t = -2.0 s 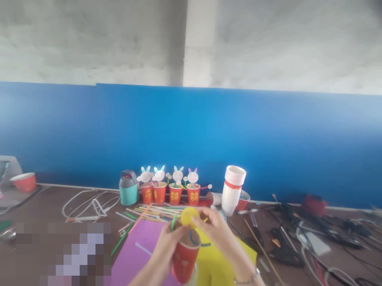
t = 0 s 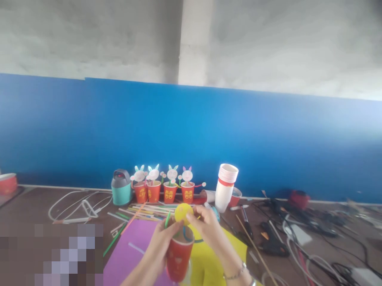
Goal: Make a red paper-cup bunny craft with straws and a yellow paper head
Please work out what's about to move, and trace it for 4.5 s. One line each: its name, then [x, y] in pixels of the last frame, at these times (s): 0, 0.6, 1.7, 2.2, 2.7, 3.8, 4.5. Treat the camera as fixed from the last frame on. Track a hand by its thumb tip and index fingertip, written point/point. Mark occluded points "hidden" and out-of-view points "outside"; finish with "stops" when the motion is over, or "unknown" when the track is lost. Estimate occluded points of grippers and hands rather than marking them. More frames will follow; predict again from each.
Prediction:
red paper cup with straws: [179, 255] [161, 256] [156, 268] stops
yellow paper circle: [183, 214] [195, 212] [180, 214] hidden hidden [182, 219] [183, 212]
yellow paper sheet: [212, 261] [212, 261] [207, 254] [205, 256] [202, 259] [191, 259] [191, 259]
left hand: [187, 219]/[185, 217] [172, 221]/[168, 220] [176, 218]/[177, 220] [177, 224]/[179, 228] [177, 224]/[178, 227] [176, 222]/[181, 216] [178, 227]/[189, 215]
right hand: [188, 214]/[186, 220] [198, 213]/[203, 218] [221, 222]/[221, 225] unknown

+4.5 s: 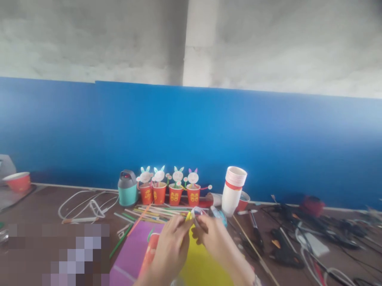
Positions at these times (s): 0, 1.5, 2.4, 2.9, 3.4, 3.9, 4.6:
red paper cup with straws: [152, 251] [152, 251] [152, 251] [152, 251] [152, 251] [157, 261] [179, 244]
yellow paper circle: [189, 216] [186, 218] [179, 212] [183, 216] [185, 222] [194, 227] hidden
thin white tape roll: [201, 218] [201, 218] [201, 227] [237, 257] stops
left hand: [185, 231]/[196, 219] [188, 228]/[189, 237] [178, 225]/[181, 226] [182, 220]/[182, 228] [181, 223]/[179, 217] [167, 230]/[163, 217] [180, 256]/[179, 205]
right hand: [196, 230]/[192, 232] [194, 232]/[191, 235] [195, 223]/[197, 238] [207, 224]/[204, 225] [201, 215]/[201, 215] [201, 228]/[200, 212] [191, 224]/[190, 227]

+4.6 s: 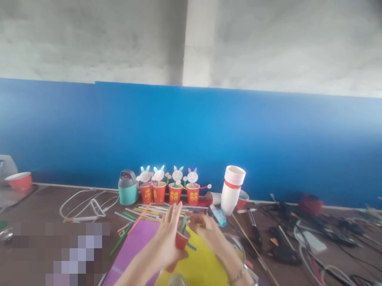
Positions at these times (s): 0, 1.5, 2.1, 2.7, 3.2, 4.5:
red paper cup with straws: [178, 241] [191, 239] [192, 245] [191, 253] [188, 235] [192, 242]
left hand: [179, 253]/[178, 204] [187, 250]/[187, 205] [204, 253]/[191, 209] [198, 251]/[198, 216] [194, 237]/[193, 215] [190, 246]/[195, 222]
right hand: [190, 222]/[189, 225] [195, 212]/[192, 220] [200, 209]/[196, 211] [200, 215]/[201, 224] [198, 216]/[195, 222] [201, 221]/[197, 228]

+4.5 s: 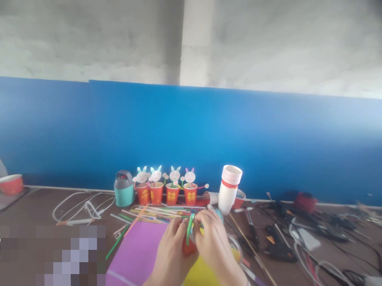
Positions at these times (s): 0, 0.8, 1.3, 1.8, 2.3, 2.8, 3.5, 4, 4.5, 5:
red paper cup with straws: [189, 243] [190, 242] [190, 242] [191, 244] [190, 244] [190, 243] [190, 245] [188, 253] [186, 253] [189, 256]
left hand: [188, 246]/[193, 222] [190, 248]/[194, 220] [189, 248]/[193, 222] [189, 247]/[194, 220] [189, 247]/[195, 222] [187, 246]/[194, 222] [188, 248]/[195, 222] [201, 245]/[195, 220] [190, 237]/[192, 222] [197, 240]/[194, 223]
right hand: [199, 221]/[195, 228] [196, 217]/[198, 229] [196, 218]/[197, 231] [199, 220]/[197, 230] [199, 221]/[197, 232] [199, 222]/[196, 232] [199, 223]/[198, 232] [206, 219]/[206, 226] [215, 216]/[207, 207] [198, 217]/[196, 215]

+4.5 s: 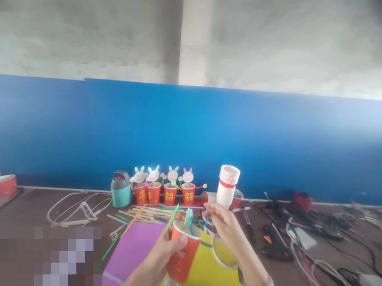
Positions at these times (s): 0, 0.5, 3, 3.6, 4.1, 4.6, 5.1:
red paper cup with straws: [183, 253] [186, 257] [171, 229] [173, 232] [180, 244] [183, 248] [183, 251]
yellow paper circle: hidden hidden hidden hidden [206, 203] [205, 207] [200, 209]
left hand: [187, 237]/[189, 222] [194, 241]/[192, 223] [170, 215]/[174, 214] [173, 218]/[176, 213] [187, 231]/[186, 223] [191, 235]/[191, 229] [190, 235]/[191, 231]
right hand: [212, 216]/[204, 207] [196, 217]/[194, 215] [202, 243]/[197, 243] [190, 247]/[184, 242] [207, 207]/[204, 205] [203, 209]/[202, 204] [198, 213]/[198, 210]

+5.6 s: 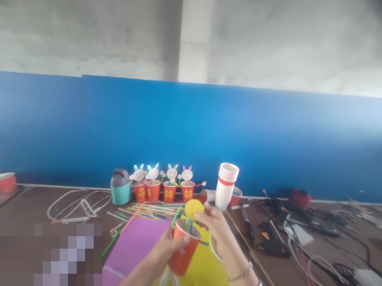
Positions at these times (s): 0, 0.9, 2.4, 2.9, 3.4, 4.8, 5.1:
red paper cup with straws: [184, 249] [185, 250] [189, 254] [187, 251] [183, 243] [180, 240] [179, 244]
yellow paper circle: [194, 210] [198, 212] [197, 214] [196, 211] [184, 203] [175, 213] [176, 217]
left hand: [190, 237]/[192, 227] [195, 240]/[194, 229] [198, 251]/[197, 233] [195, 243]/[194, 231] [180, 223]/[185, 215] [182, 218]/[181, 215] [182, 221]/[182, 219]
right hand: [194, 213]/[192, 211] [196, 216]/[200, 209] [191, 221]/[190, 222] [192, 219]/[197, 228] [195, 223]/[194, 220] unknown

